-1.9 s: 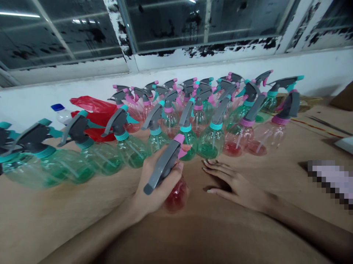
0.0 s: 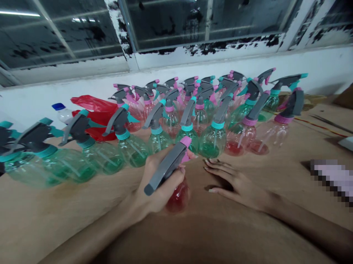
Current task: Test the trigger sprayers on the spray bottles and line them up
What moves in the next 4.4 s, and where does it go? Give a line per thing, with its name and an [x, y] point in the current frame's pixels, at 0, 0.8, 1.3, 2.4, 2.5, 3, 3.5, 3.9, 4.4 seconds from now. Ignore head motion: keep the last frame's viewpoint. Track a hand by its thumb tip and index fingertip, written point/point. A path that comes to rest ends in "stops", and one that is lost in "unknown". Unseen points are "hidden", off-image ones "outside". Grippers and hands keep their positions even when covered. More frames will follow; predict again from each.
pink spray bottle with grey trigger head: [175, 183] [176, 180] [176, 181] [176, 180] [176, 180] [174, 182] [173, 185] [173, 186] [176, 205]
left hand: [180, 168]/[186, 167] [181, 162]/[184, 162] [182, 162]/[184, 165] [183, 162]/[186, 164] [182, 162]/[185, 164] [181, 164]/[179, 168] [183, 164]/[188, 155] [183, 165]/[192, 152] [194, 174]/[193, 153]
right hand: [214, 191]/[205, 168] [214, 191]/[205, 168] [213, 190]/[206, 168] [213, 191]/[205, 168] [213, 191]/[205, 168] [214, 191]/[205, 168] [214, 192]/[204, 171] [207, 203]/[197, 175] [180, 230]/[184, 179]

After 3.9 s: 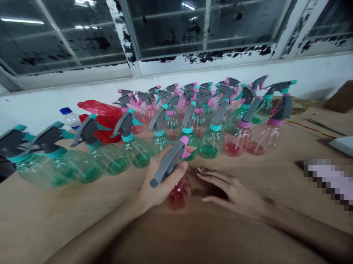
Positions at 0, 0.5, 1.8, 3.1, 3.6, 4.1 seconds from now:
pink spray bottle with grey trigger head: [177, 179] [181, 191] [303, 127] [293, 130] stops
green spray bottle with grey trigger head: [29, 164] [29, 164] [29, 164] [29, 164] [29, 164] outside
left hand: [185, 163]/[193, 151] [194, 170]/[194, 152] [270, 178]/[269, 175] unknown
right hand: [207, 200]/[198, 174] [183, 223]/[186, 178] [293, 135]/[296, 119] [156, 216]/[153, 190] outside/[63, 240] outside/[79, 243]

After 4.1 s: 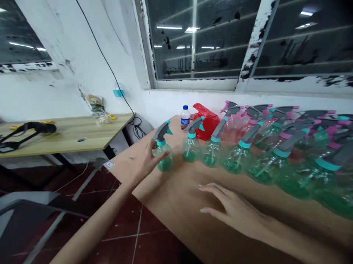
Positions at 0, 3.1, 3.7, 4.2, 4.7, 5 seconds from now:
green spray bottle with grey trigger head: [163, 152] [332, 201] [330, 201] [340, 201] [337, 201] [342, 200]
left hand: [168, 151]/[162, 144] [341, 198]/outside [339, 197]/[345, 192] [351, 199]/outside [352, 198]/outside [350, 199]/outside
right hand: [205, 211]/[200, 192] outside/[333, 219] [350, 263]/[333, 219] stops

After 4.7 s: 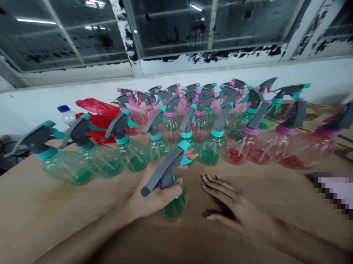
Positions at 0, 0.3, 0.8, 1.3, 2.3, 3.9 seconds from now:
left hand: [183, 179]/[195, 157] [179, 182]/[192, 173] [183, 180]/[193, 162] [181, 180]/[187, 169] [179, 184]/[190, 177] [193, 203]/[197, 156]

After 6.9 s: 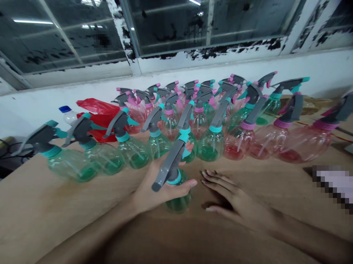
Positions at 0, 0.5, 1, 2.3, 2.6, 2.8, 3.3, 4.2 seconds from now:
green spray bottle with grey trigger head: [176, 184] [174, 186] [118, 221] [43, 169] [38, 170] [37, 163] stops
green spray bottle with grey trigger head: [62, 159] [62, 159] [62, 159] [64, 172] [64, 173] [47, 191] [77, 258] hidden
left hand: [195, 181]/[192, 150] [189, 201]/[179, 157] [122, 246]/[122, 196] [43, 176]/[38, 160] [42, 180]/[21, 162] outside [94, 244]/[110, 194] unknown
right hand: [211, 209]/[202, 181] [211, 209]/[202, 182] [181, 209]/[178, 185] [49, 176]/[75, 156] [51, 177]/[75, 162] [34, 201]/[59, 174] outside/[97, 227] [198, 220]/[191, 176]

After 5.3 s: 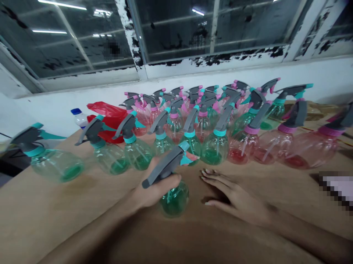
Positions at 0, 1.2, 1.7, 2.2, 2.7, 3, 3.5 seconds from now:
left hand: [179, 175]/[187, 161] [182, 174]/[191, 161] [180, 174]/[189, 158] [182, 173]/[192, 165] [182, 172]/[194, 160] [183, 173]/[195, 160] [181, 174]/[190, 154]

